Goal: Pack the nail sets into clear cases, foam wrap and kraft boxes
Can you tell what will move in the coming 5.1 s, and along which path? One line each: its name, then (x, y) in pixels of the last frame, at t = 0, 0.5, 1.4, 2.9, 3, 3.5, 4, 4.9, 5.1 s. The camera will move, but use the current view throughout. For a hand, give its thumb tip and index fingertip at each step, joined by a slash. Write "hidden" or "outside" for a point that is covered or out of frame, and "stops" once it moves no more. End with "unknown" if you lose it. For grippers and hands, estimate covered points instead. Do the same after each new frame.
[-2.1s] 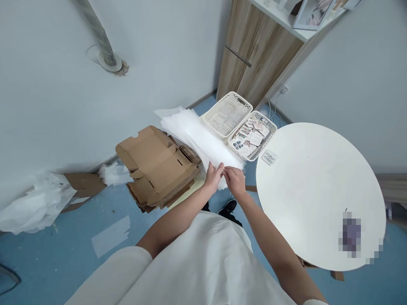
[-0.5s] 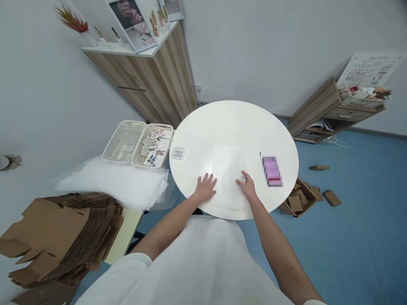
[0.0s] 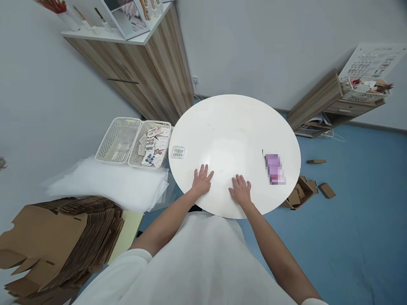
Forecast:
clear case with nail set: (178, 152) (178, 152) (183, 154) (226, 186) (226, 186) (226, 186) (224, 189) (223, 189) (220, 197)
left hand: (210, 184)/(214, 174) (194, 173)/(196, 160) (181, 165)/(177, 153) (217, 199)/(217, 191) (217, 198)/(216, 192) (211, 194)/(213, 197) (211, 189)/(212, 189) (217, 199)/(222, 194) (213, 204)/(219, 199)
right hand: (232, 190)/(232, 180) (222, 183)/(223, 172) (188, 168)/(190, 156) (233, 195)/(231, 196) (233, 195)/(231, 197) (235, 204)/(232, 205) (236, 192)/(235, 195) (227, 199)/(226, 193) (223, 206)/(223, 199)

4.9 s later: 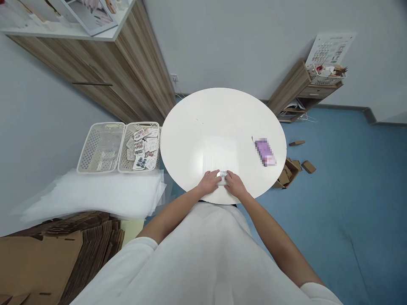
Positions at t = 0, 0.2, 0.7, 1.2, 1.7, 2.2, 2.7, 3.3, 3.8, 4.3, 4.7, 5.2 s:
white foam wrap sheet: (221, 161) (221, 165) (222, 165) (218, 168) (217, 170) (216, 170) (216, 171) (217, 168) (217, 167) (217, 170) (214, 169) (213, 169)
clear case with nail set: (222, 177) (220, 185) (221, 180) (218, 178) (218, 178) (217, 179) (216, 175) (217, 168) (217, 168) (217, 172) (213, 171) (213, 171)
left hand: (217, 188)/(221, 183) (215, 193)/(220, 188) (217, 183)/(219, 179) (213, 175)/(213, 173) (208, 176)/(207, 171) (212, 187)/(215, 176) (211, 178)/(212, 174) (202, 165)/(199, 161) (217, 181)/(221, 173) (219, 188)/(225, 179) (221, 192)/(226, 179) (218, 189)/(223, 177)
right hand: (227, 187)/(225, 181) (224, 193)/(223, 188) (225, 182)/(225, 181) (226, 174)/(225, 173) (230, 173)/(228, 169) (223, 187)/(220, 178) (221, 177)/(221, 175) (233, 169)/(232, 165) (229, 172)/(236, 167) (231, 172)/(232, 170) (228, 169)/(227, 168) (223, 177)/(226, 164)

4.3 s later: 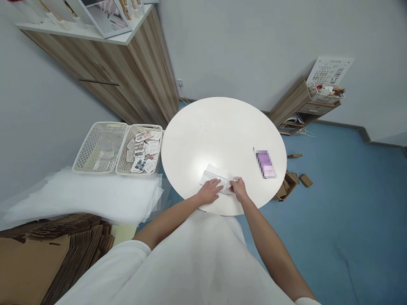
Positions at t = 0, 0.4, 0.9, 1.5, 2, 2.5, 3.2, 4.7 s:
left hand: (218, 198)/(225, 188) (220, 202)/(226, 189) (217, 198)/(223, 187) (207, 188)/(196, 178) (205, 186)/(203, 185) unknown
right hand: (231, 182)/(232, 180) (229, 179)/(227, 177) (223, 187)/(226, 173) (221, 191)/(220, 182) (220, 192)/(217, 184) (219, 195)/(216, 186) (220, 189)/(221, 183) (223, 195)/(217, 190)

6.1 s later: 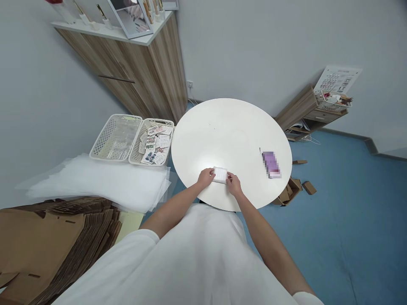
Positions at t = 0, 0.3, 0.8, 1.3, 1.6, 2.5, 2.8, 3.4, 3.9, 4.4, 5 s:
white foam wrap sheet: (220, 175) (220, 175) (219, 175) (219, 174) (203, 163) (184, 145) stops
clear case with nail set: (220, 175) (220, 175) (219, 175) (219, 174) (203, 163) (184, 145) stops
kraft cardboard box: (35, 246) (35, 246) (35, 246) (35, 246) (35, 246) (35, 246) (35, 246) (35, 246) (35, 246) (18, 252) (12, 254)
left hand: (214, 176)/(215, 172) (213, 176)/(216, 174) (210, 173)/(211, 173) (211, 173)/(213, 174) (194, 163)/(197, 164) (181, 159)/(179, 148) (183, 164)/(181, 154) (188, 192)/(186, 187) (144, 207)/(140, 200) (73, 247)/(65, 248) (61, 253)/(74, 248)
right hand: (228, 180)/(227, 173) (228, 183)/(227, 174) (234, 181)/(231, 175) (228, 178)/(225, 173) (212, 167)/(210, 162) (191, 149)/(193, 146) (199, 156)/(201, 153) (207, 178)/(207, 177) (166, 189)/(167, 184) (85, 218)/(72, 213) (55, 216)/(56, 211)

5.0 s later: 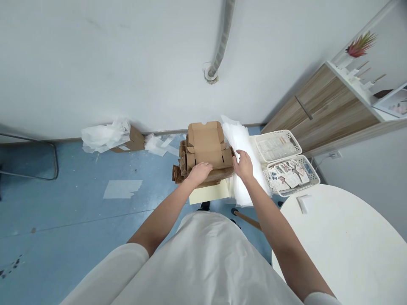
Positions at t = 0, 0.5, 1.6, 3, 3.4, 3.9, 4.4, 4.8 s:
kraft cardboard box: (207, 147) (209, 145) (282, 166) (333, 286) (332, 284) (328, 277) (324, 277) (324, 275)
right hand: (236, 158)/(235, 154) (231, 161)/(237, 152) (309, 199)/(308, 191) outside outside (347, 304)/(341, 289) (327, 304)/(341, 296) (309, 300)/(333, 289)

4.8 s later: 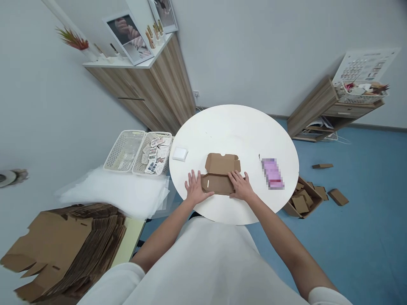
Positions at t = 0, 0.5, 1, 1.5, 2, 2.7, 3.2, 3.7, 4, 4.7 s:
kraft cardboard box: (221, 175) (219, 176) (220, 177) (218, 176) (219, 176) (221, 177) (224, 176) (227, 175) (229, 171) (224, 168)
left hand: (212, 194)/(200, 172) (200, 188)/(199, 183) (207, 186)/(204, 183) (203, 187)/(203, 185) (208, 200)/(207, 172) (214, 200)/(211, 173) (216, 195)/(210, 174) (210, 190)/(214, 182) (214, 186)/(214, 177) (178, 159)/(175, 153)

